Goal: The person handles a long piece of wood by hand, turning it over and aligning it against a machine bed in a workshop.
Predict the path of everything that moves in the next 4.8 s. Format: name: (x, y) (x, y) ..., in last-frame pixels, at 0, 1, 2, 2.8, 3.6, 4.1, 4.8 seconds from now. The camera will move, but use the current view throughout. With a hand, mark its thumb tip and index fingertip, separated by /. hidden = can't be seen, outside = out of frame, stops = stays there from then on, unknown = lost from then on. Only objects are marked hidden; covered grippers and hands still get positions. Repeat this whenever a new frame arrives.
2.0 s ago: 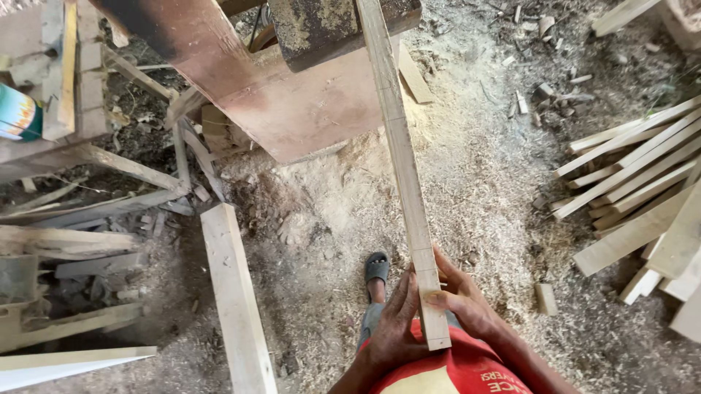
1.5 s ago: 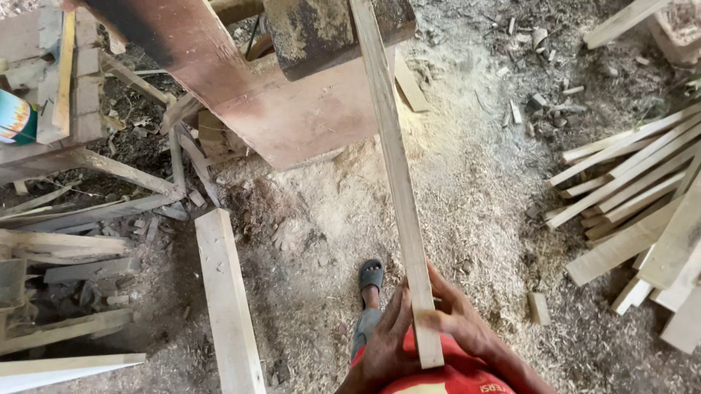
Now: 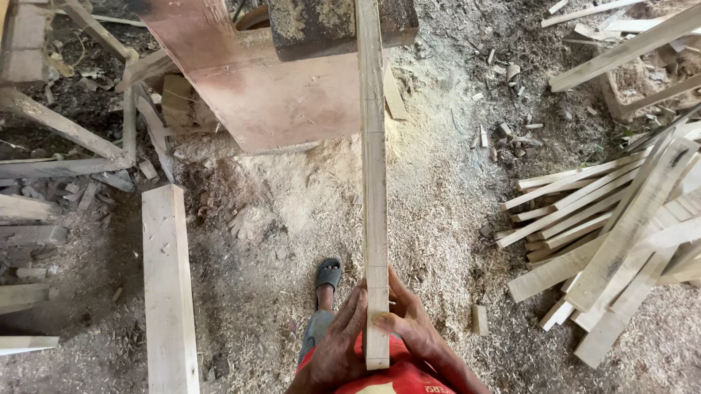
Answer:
left hand: (390, 355)/(361, 292) (393, 353)/(366, 288) (395, 353)/(368, 285) (396, 347)/(372, 283) (381, 358)/(354, 291) (390, 355)/(360, 289) (409, 348)/(381, 288)
right hand: (380, 319)/(384, 261) (384, 315)/(386, 259) (386, 312)/(390, 256) (387, 306)/(392, 254) (372, 316)/(375, 262) (378, 312)/(382, 259) (400, 309)/(403, 261)

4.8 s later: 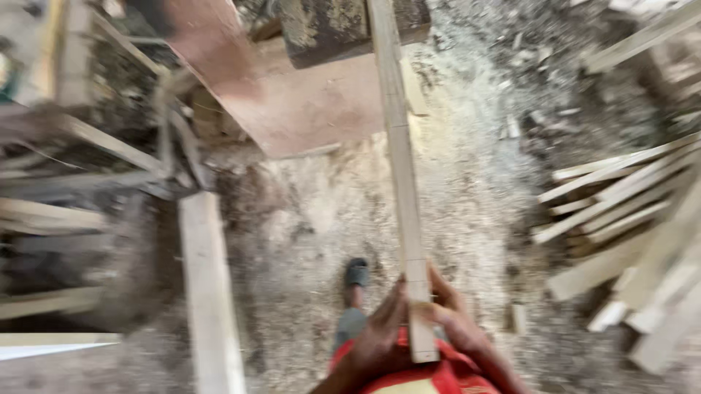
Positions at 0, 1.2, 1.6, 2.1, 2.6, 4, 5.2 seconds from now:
left hand: (429, 348)/(400, 287) (442, 343)/(412, 278) (439, 346)/(410, 279) (441, 341)/(412, 279) (441, 342)/(411, 278) (441, 346)/(415, 276) (438, 331)/(419, 274)
right hand: (420, 309)/(423, 257) (429, 304)/(427, 254) (430, 301)/(426, 251) (422, 304)/(430, 254) (424, 303)/(429, 255) (430, 298)/(431, 251) (430, 297)/(434, 253)

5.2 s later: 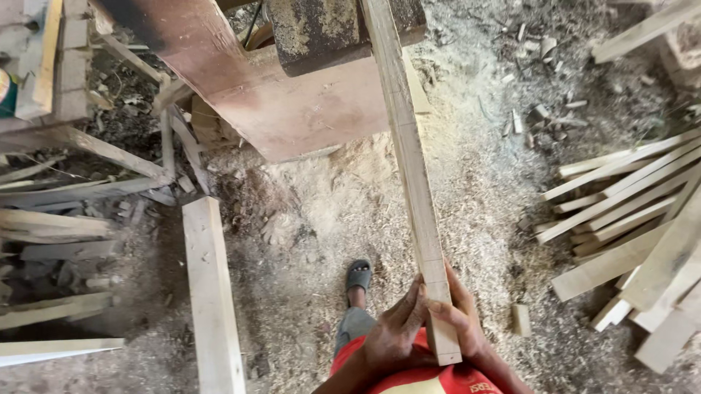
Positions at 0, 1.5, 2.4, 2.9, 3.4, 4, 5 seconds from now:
left hand: (443, 342)/(420, 284) (437, 341)/(416, 286) (443, 351)/(415, 281) (445, 346)/(416, 281) (448, 341)/(418, 275) (443, 346)/(422, 275) (445, 341)/(424, 270)
right hand: (434, 307)/(440, 257) (430, 308)/(435, 257) (428, 301)/(434, 254) (428, 300)/(433, 250) (430, 297)/(436, 251) (432, 293)/(436, 248) (434, 288)/(438, 242)

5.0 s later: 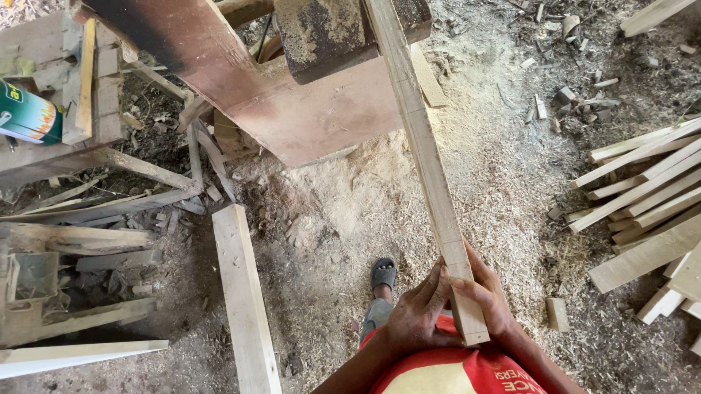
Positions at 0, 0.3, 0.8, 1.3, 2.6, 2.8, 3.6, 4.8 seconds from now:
long pale wooden plank: (429, 169) (430, 169) (431, 170) (430, 169) (434, 160) (433, 159) (431, 163) (438, 152)
right hand: (456, 286)/(460, 238) (459, 284)/(461, 236) (457, 282)/(461, 235) (457, 280)/(462, 237) (461, 277)/(463, 234) (462, 277)/(465, 234) (456, 279)/(461, 232) (461, 271)/(466, 230)

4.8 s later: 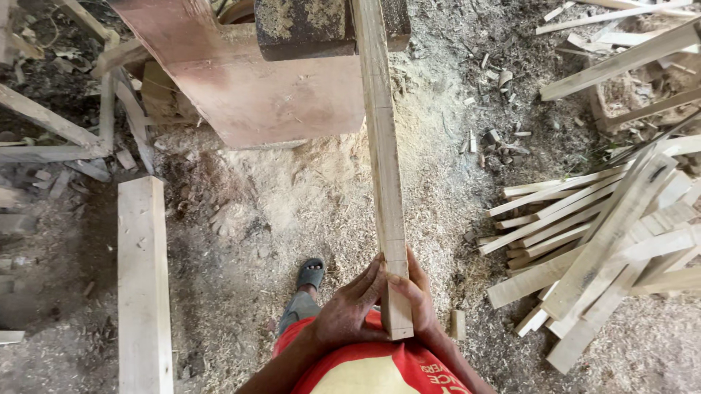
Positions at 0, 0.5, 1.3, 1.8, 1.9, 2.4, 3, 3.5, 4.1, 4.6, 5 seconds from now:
long pale wooden plank: (386, 167) (389, 166) (385, 163) (386, 167) (384, 168) (384, 169) (385, 167) (371, 167) (371, 168) (377, 168) (378, 169)
left hand: (394, 337)/(383, 263) (396, 337)/(384, 263) (394, 335)/(383, 262) (393, 335)/(384, 264) (393, 335)/(383, 264) (393, 334)/(383, 262) (398, 342)/(384, 268) (392, 338)/(366, 278) stops
right hand: (393, 280)/(398, 244) (394, 278)/(399, 243) (392, 277)/(396, 242) (394, 276)/(397, 240) (393, 277)/(396, 240) (393, 276)/(398, 239) (409, 282)/(402, 252) (373, 292)/(384, 244) (380, 287)/(383, 247) (381, 292)/(381, 251) (380, 293)/(387, 250)

